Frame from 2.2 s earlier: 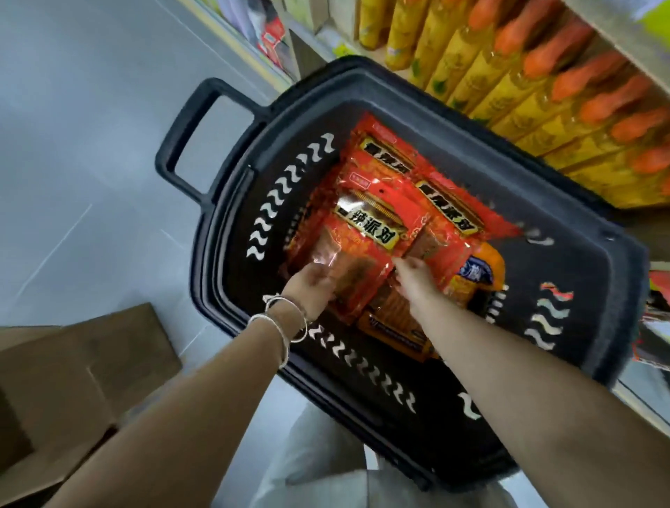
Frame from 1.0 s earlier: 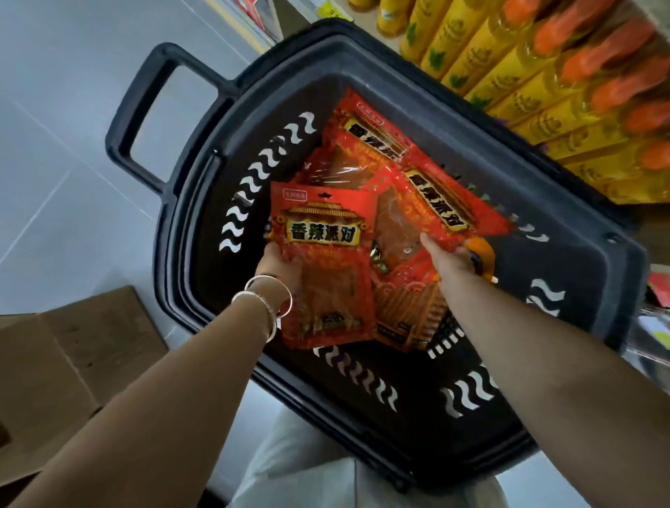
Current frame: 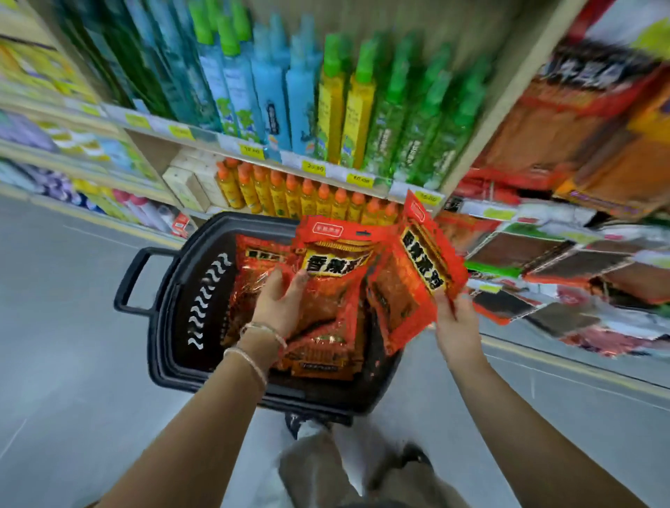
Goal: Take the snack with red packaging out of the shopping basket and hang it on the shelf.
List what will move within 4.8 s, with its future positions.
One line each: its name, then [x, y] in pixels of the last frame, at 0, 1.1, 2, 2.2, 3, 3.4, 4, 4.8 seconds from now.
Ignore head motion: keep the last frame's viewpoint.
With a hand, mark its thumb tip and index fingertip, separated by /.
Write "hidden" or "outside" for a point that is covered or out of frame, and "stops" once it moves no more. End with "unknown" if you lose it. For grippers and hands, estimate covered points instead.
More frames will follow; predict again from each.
red spicy snack packet: [327, 288] outside outside outside outside outside outside outside
red spicy snack packet: [414, 272] outside outside outside hidden hidden hidden hidden
left hand: [302, 269]/[295, 266] outside outside outside unknown
right hand: [438, 290]/[434, 302] outside unknown

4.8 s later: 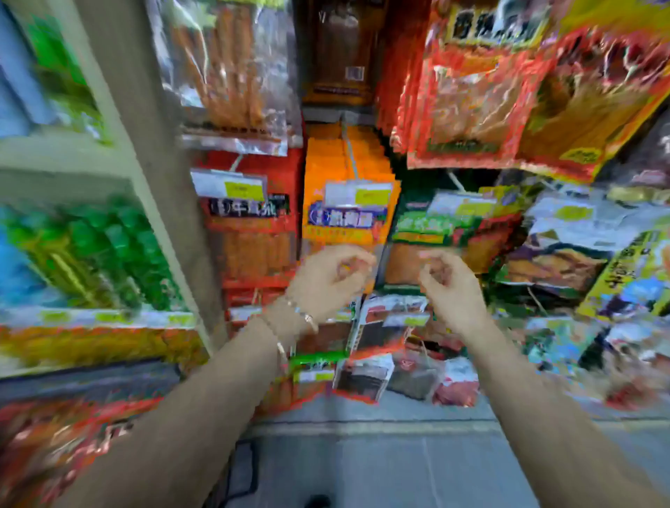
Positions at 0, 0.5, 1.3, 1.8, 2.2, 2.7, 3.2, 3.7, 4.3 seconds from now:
red spicy snack packet: hidden [129, 455] [129, 455] [125, 451] [67, 458] outside outside outside [15, 460]
red spicy snack packet: hidden [47, 436] [47, 436] [47, 436] [47, 436] [47, 436] [62, 429] [48, 434] [142, 430]
left hand: [361, 271]/[371, 265] outside outside outside outside outside outside outside outside
right hand: [418, 270]/[415, 257] outside [83, 496]/[99, 483] [137, 447]/[169, 452] [85, 453]/[86, 451] [74, 442]/[85, 438] [72, 443]/[107, 442] [80, 448]/[92, 436] [173, 447]/[184, 441]

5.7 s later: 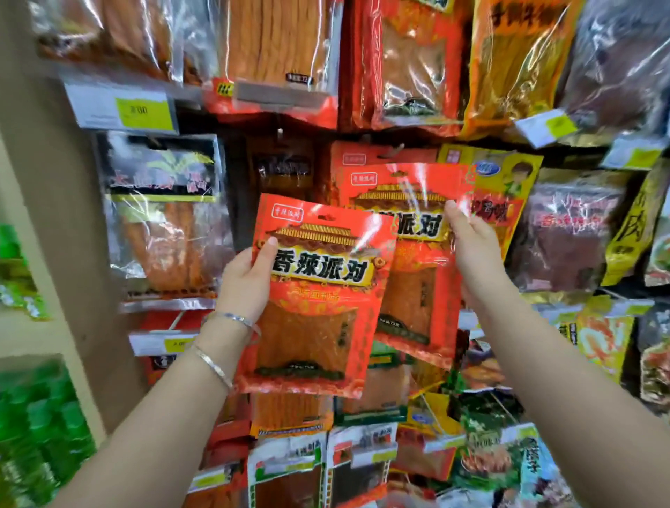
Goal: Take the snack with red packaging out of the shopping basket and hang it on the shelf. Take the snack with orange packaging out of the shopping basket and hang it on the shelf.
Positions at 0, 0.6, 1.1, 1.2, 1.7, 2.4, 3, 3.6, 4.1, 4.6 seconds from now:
red spicy snack packet: [314, 299] [344, 255] [381, 247] [388, 246] [417, 213] [420, 216] [414, 225] [419, 218] [397, 222] [393, 222]
red spicy snack packet: [417, 260] [416, 239] [396, 157] [396, 157] hidden hidden hidden hidden hidden hidden
left hand: [274, 234]/[282, 258] [302, 203]/[316, 215] [338, 196]/[352, 208] [347, 194]/[357, 203] [406, 175]/[384, 117] [399, 176]/[384, 116] [395, 176]/[384, 116] [392, 177]/[381, 118] [365, 231]/[357, 188] [366, 299]/[368, 285]
right hand: [446, 200]/[431, 222] [427, 185]/[414, 195] [438, 184]/[425, 202] [434, 180]/[423, 187] [444, 138]/[434, 147] [441, 140]/[434, 155] [432, 156]/[435, 169] [443, 140]/[448, 157] [426, 171]/[444, 165] [392, 298]/[390, 290]

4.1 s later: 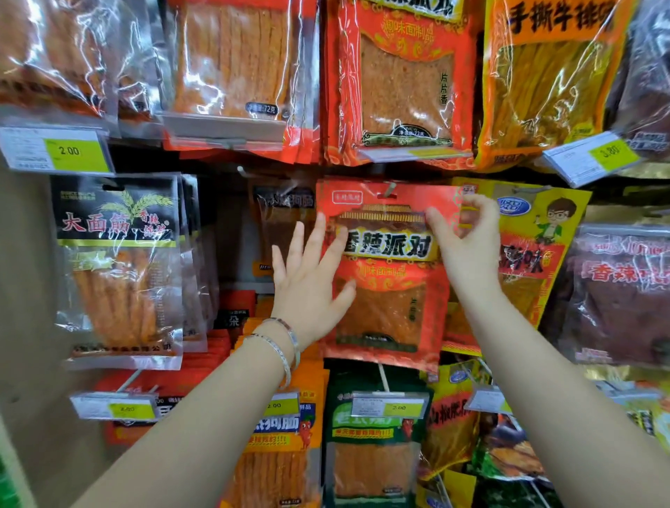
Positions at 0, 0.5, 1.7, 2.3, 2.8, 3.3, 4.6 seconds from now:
left hand: [352, 280]/[344, 228] [346, 369]/[352, 348] unknown
right hand: [429, 209]/[454, 200] [382, 367]/[383, 354] outside outside outside outside outside

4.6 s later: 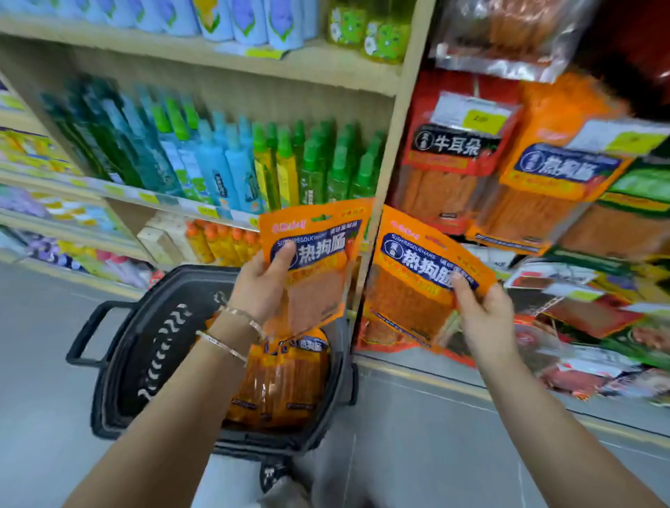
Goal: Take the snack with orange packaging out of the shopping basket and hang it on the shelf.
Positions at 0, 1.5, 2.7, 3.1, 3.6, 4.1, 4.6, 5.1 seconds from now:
orange hot dog snack packet: [312, 267] outside outside outside outside outside outside outside
orange hot dog snack packet: [424, 281] outside outside hidden hidden hidden hidden hidden
left hand: [288, 243]/[297, 252] outside outside outside outside outside outside outside
right hand: [452, 274]/[446, 276] outside outside outside outside outside outside outside

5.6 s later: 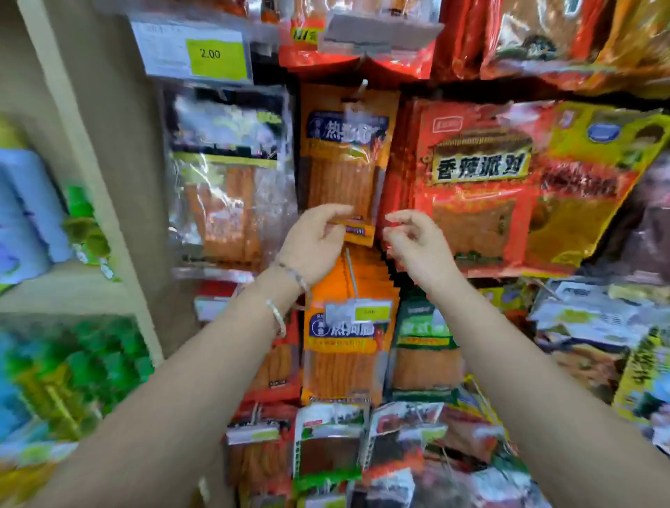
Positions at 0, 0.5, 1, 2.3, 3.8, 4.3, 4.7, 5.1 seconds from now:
orange hot dog snack packet: hidden outside outside outside outside outside [173, 433] [248, 319]
orange hot dog snack packet: hidden outside outside outside outside [143, 502] [326, 429] [388, 294]
left hand: [338, 227]/[352, 209] outside outside outside outside outside [127, 378]/[146, 384] [201, 234]/[216, 260]
right hand: [385, 230]/[384, 220] outside outside outside outside [177, 504]/[177, 501] [352, 377]/[344, 375] [427, 211]/[411, 234]

